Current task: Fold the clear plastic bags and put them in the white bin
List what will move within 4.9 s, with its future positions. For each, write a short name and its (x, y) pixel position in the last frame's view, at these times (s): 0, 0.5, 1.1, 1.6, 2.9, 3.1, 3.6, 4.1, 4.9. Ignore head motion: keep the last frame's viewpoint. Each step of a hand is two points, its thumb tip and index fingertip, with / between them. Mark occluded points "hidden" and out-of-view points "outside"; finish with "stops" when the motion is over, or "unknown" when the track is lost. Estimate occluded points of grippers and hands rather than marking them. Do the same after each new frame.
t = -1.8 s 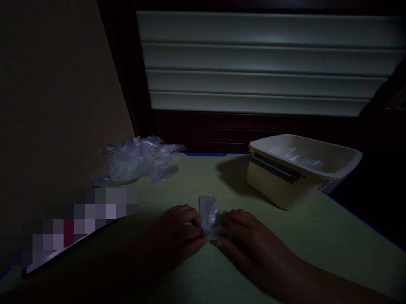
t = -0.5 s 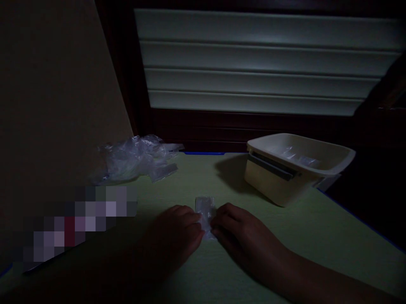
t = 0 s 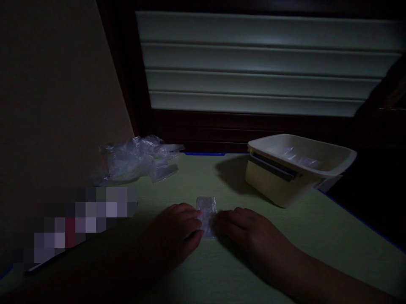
folded clear plastic bag: (206, 216) (207, 213) (210, 218) (206, 226) (209, 243) (207, 242) (206, 236) (207, 239) (217, 220)
left hand: (199, 230)/(204, 232) (194, 230)/(206, 222) (196, 222)/(202, 225) (194, 218)/(201, 211) (206, 252)/(206, 246) (204, 255)/(206, 233) (200, 230)/(200, 232) (203, 239)/(204, 232) (199, 232)/(204, 232)
right hand: (223, 234)/(215, 234) (223, 223)/(218, 230) (218, 230)/(216, 239) (219, 230)/(211, 218) (215, 237)/(211, 228) (220, 237)/(213, 238) (216, 236)/(211, 231) (215, 231)/(213, 237) (224, 212)/(223, 218)

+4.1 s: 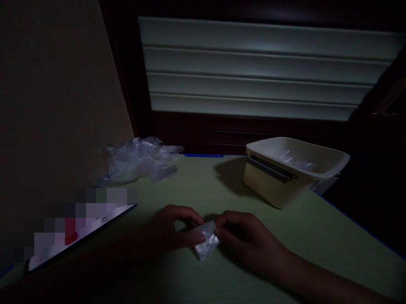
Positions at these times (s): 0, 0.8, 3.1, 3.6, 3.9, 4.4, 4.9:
folded clear plastic bag: (206, 239) (217, 220) hidden hidden hidden hidden hidden
thin clear plastic bag: (163, 173) (163, 173) (163, 173) (163, 173) (162, 176) (167, 178) (205, 208)
left hand: (202, 239)/(203, 232) (198, 232)/(203, 233) (188, 232)/(195, 222) (170, 201)/(164, 202) (170, 201)/(164, 202) (171, 201)/(164, 202) (173, 200)/(169, 204)
right hand: (214, 231)/(212, 237) (223, 212)/(222, 218) (282, 116)/(276, 125) (172, 179)/(167, 176) (168, 187)/(168, 181) (169, 185)/(168, 179) (214, 199)/(215, 211)

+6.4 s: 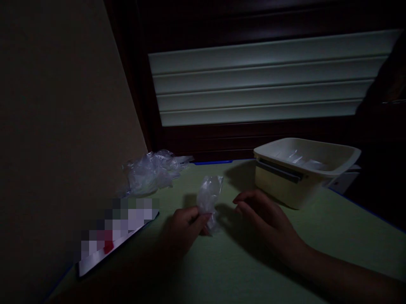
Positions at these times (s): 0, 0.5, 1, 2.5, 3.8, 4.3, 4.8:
thin clear plastic bag: (209, 201) (234, 230) (222, 199) (215, 214) (225, 222) (244, 252) (211, 244)
left hand: (207, 215)/(208, 231) (216, 239)/(221, 249) (206, 204)/(205, 221) (193, 200)/(192, 208) (190, 203)/(188, 199) (242, 298)/(229, 224) (200, 214)/(196, 225)
right hand: (238, 204)/(235, 206) (229, 236)/(226, 242) (235, 201)/(236, 207) (240, 198)/(240, 196) unknown

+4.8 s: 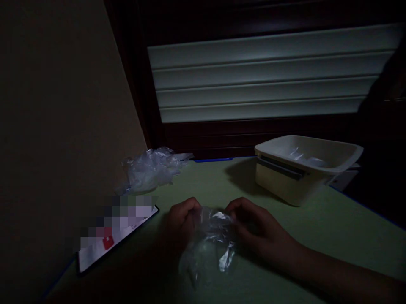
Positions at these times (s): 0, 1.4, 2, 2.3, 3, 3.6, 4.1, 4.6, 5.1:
thin clear plastic bag: (211, 241) (229, 227) (236, 238) (234, 238) (236, 232) (235, 232) (239, 231) (239, 230) (237, 233)
left hand: (200, 211)/(197, 222) (198, 189)/(200, 210) (205, 221)/(207, 195) (196, 196)/(198, 203) (191, 197)/(189, 196) (212, 231)/(207, 204) stops
right hand: (231, 223)/(229, 221) (240, 194)/(240, 201) (245, 193)/(245, 199) (243, 191)/(242, 199) (239, 196)/(238, 185) (228, 200)/(223, 182) (264, 229)/(257, 205) (266, 227)/(259, 205) (213, 215)/(210, 199)

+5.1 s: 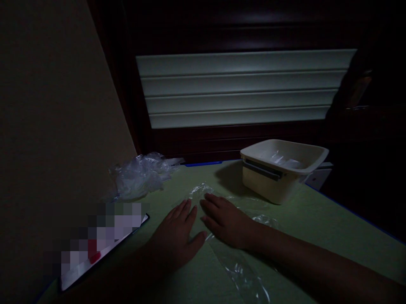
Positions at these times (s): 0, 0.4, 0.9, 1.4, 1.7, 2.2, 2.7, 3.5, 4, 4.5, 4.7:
thin clear plastic bag: (226, 235) (226, 234) (218, 226) (219, 209) (209, 207) (208, 206) (207, 212) (205, 211) (206, 214) (208, 211) (206, 204)
left hand: (202, 234)/(197, 209) (206, 237)/(197, 209) (189, 216)/(196, 209) (189, 217)/(194, 206) (190, 217)/(193, 207) (192, 214)/(191, 206) (192, 213)/(190, 204) (196, 224)/(188, 204) (196, 227)/(184, 205) (196, 222)/(186, 204) (193, 219)/(187, 204)
right hand: (203, 219)/(200, 203) (204, 219)/(201, 204) (212, 214)/(206, 202) (198, 272)/(194, 252) (205, 236)/(209, 222) (231, 215)/(218, 214) (220, 224)/(201, 215) (217, 215)/(203, 198) (206, 209)/(203, 195) (226, 204)/(219, 196) (222, 238)/(211, 233)

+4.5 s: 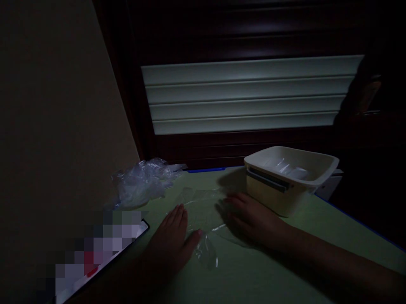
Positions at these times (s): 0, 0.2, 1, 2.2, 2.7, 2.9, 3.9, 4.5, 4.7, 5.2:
thin clear plastic bag: (211, 221) (209, 214) (210, 213) (211, 209) (210, 212) (211, 212) (209, 211) (215, 221) (210, 218) (218, 223)
left hand: (198, 233)/(188, 212) (195, 229)/(189, 212) (189, 229)/(191, 213) (196, 240)/(202, 233) (198, 229)/(197, 238) (199, 229)/(196, 237) (205, 243)/(208, 241) (205, 244)/(208, 248) (203, 245)/(209, 244) (202, 238)/(207, 238)
right hand: (231, 215)/(223, 206) (226, 254)/(214, 248) (215, 246)/(214, 251) (218, 225)/(219, 236) (222, 225)/(216, 219) (223, 229)/(216, 228) (221, 240)/(210, 231) (232, 221)/(235, 230) (221, 236)/(211, 213) (235, 214)/(241, 224)

